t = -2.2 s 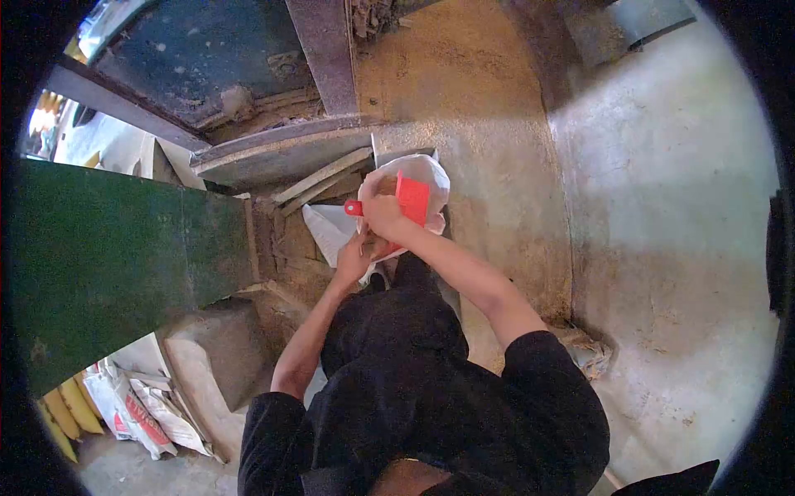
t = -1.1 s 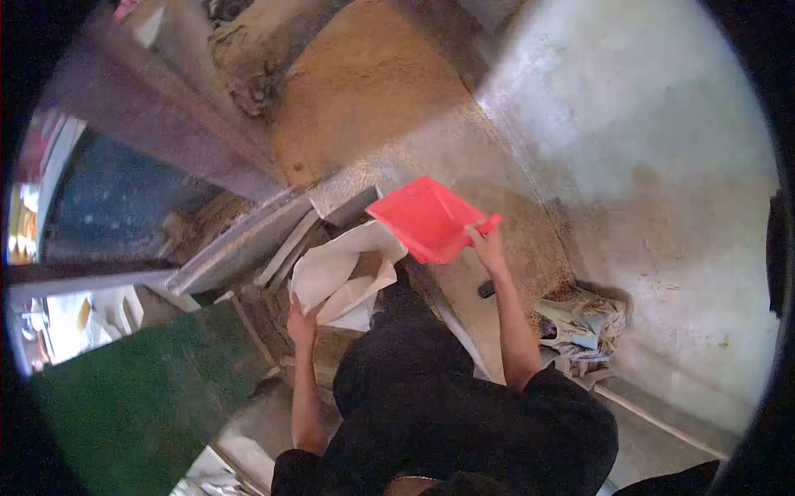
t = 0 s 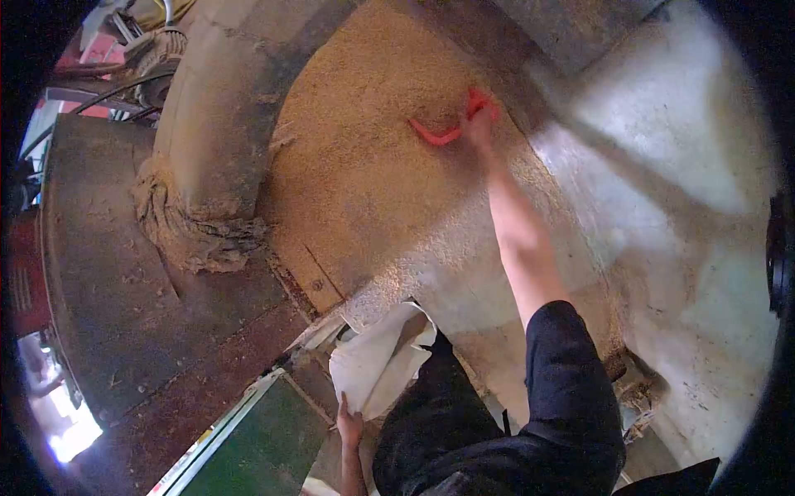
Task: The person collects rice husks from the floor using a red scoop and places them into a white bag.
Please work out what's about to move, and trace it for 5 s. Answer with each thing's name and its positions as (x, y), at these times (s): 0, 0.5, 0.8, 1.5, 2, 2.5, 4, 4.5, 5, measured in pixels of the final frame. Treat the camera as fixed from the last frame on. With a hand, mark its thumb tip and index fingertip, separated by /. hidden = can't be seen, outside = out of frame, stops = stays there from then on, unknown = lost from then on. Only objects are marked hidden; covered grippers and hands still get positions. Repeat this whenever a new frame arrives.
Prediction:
red plastic scoop: (450, 124) (481, 172) (484, 270) (422, 413) (408, 434) (408, 322) (303, 220) (332, 238) (409, 385)
white woven bag: (380, 360) (380, 363) (384, 381) (387, 419) (382, 416) (385, 391) (377, 377) (380, 380) (380, 406)
left hand: (356, 414)/(342, 392) (361, 405)/(348, 391) (374, 416)/(352, 398) (391, 438)/(376, 422) (383, 437)/(365, 421) (383, 432)/(357, 415) (386, 426)/(359, 411) (379, 421)/(361, 405) (379, 420)/(357, 401)
right hand: (459, 108)/(479, 101) (503, 189)/(510, 177) (517, 291)/(525, 283) (397, 406)/(402, 392) (403, 425)/(419, 410) (415, 341)/(429, 322) (301, 228)/(306, 213) (346, 261)/(350, 252) (435, 405)/(434, 400)

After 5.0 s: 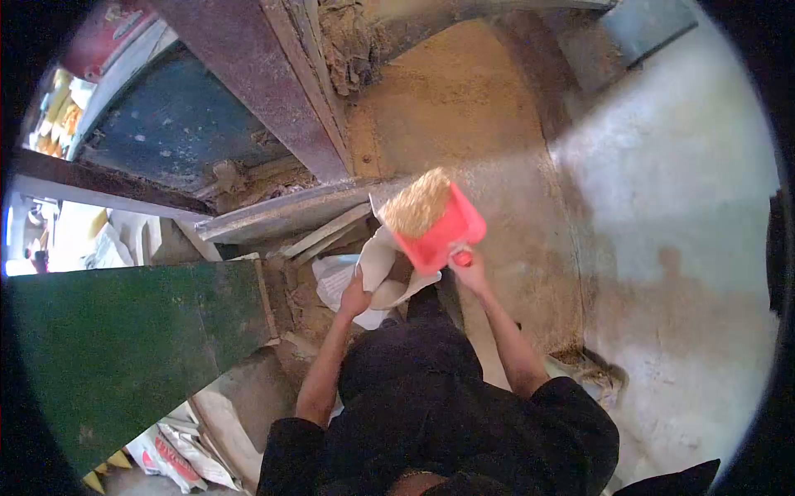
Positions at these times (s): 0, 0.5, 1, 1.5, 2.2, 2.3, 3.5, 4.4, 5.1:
red plastic scoop: (437, 227) (389, 274) (412, 280) (400, 302) (498, 232) (508, 229) (483, 122) (419, 290) (421, 299)
white woven bag: (376, 275) (366, 304) (356, 303) (369, 302) (385, 262) (386, 257) (392, 235) (369, 295) (371, 283)
left hand: (367, 293)/(356, 263) (352, 304)/(342, 275) (345, 304)/(331, 278) (350, 309)/(343, 278) (342, 302)/(333, 272) (343, 297)/(335, 267) (363, 270)/(364, 248) (366, 285)/(356, 261) (349, 283)/(336, 258)
right hand: (450, 259)/(452, 252) (393, 303)/(395, 289) (436, 309)/(438, 303) (393, 278)/(402, 263) (516, 258)/(523, 253) (518, 250)/(523, 246) (500, 132)/(507, 130) (441, 291)/(447, 289) (442, 298)/(448, 292)

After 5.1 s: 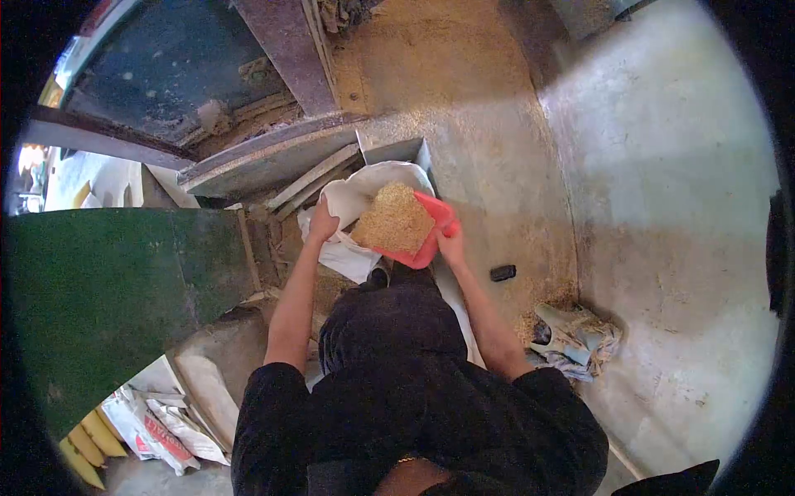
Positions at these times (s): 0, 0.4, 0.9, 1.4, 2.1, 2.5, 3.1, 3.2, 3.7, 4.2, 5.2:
red plastic scoop: (412, 229) (397, 223) (401, 209) (403, 173) (509, 198) (514, 218) (536, 132) (528, 110) (506, 58) (522, 103) (508, 56)
white woven bag: (358, 217) (371, 207) (363, 197) (351, 195) (332, 184) (337, 197) (371, 170) (370, 165) (374, 160) (369, 169) (367, 168)
left hand: (334, 217)/(321, 192) (366, 222)/(340, 198) (385, 222)/(381, 239) (375, 201)/(375, 211) (268, 189)/(279, 189) (277, 209)/(287, 213) (324, 180)/(324, 194) (320, 175)/(324, 187) (325, 166)/(327, 178) (321, 174)/(323, 186) (321, 173)/(319, 186)
right hand: (435, 228)/(440, 223) (392, 196)/(403, 191) (409, 180)/(419, 184) (430, 161)/(434, 167) (533, 221)/(536, 225) (527, 244)/(536, 247) (549, 149)/(558, 149) (545, 124)/(553, 126) (525, 61)/(535, 64) (544, 118)/(546, 122) (528, 63)/(532, 61)

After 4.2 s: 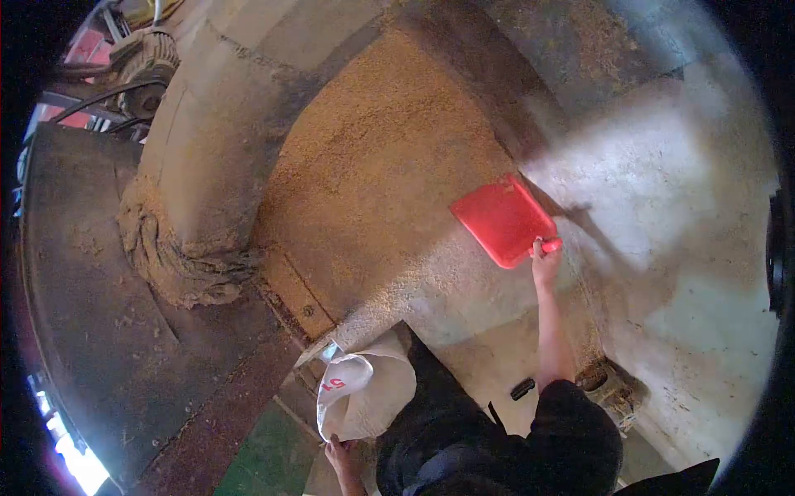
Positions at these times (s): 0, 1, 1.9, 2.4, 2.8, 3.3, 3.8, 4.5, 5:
red plastic scoop: (504, 221) (465, 153) (443, 190) (454, 325) (434, 423) (426, 443) (441, 446) (423, 429) (394, 440)
white woven bag: (365, 392) (364, 390) (368, 394) (378, 398) (367, 448) (364, 448) (370, 444) (378, 447) (376, 447)
left hand: (331, 435)/(337, 432) (331, 435)/(334, 434) (341, 438)/(322, 432) (362, 420)/(358, 406) (364, 439)/(341, 429) (356, 443)/(330, 431) (357, 436)/(344, 427) (372, 452)/(369, 441) (360, 452)/(354, 442)
right hand: (537, 239)/(542, 240) (497, 153)/(502, 145) (473, 185)/(481, 180) (485, 327)/(489, 322) (467, 424)/(471, 423) (453, 444)/(456, 445) (474, 448)/(477, 448) (439, 418)/(441, 412) (374, 426)/(387, 418)

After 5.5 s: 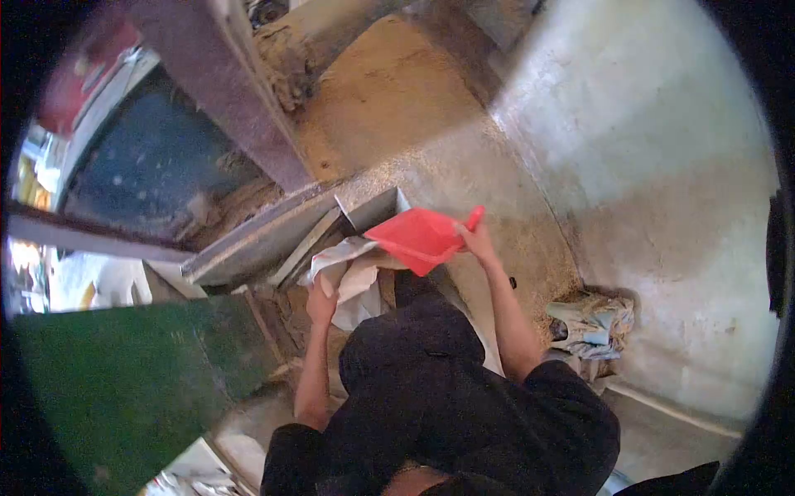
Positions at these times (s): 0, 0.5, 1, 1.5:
red plastic scoop: (420, 238) (477, 185) (416, 92) (385, 72)
white woven bag: (355, 275) (363, 246) (361, 222) (356, 223)
left hand: (337, 294)/(321, 271) (337, 285)/(308, 255) (343, 259)/(308, 234) (346, 260)/(313, 241)
right hand: (454, 227)/(462, 226) (494, 197)/(506, 191) (429, 94)/(439, 94) (392, 66)/(407, 61)

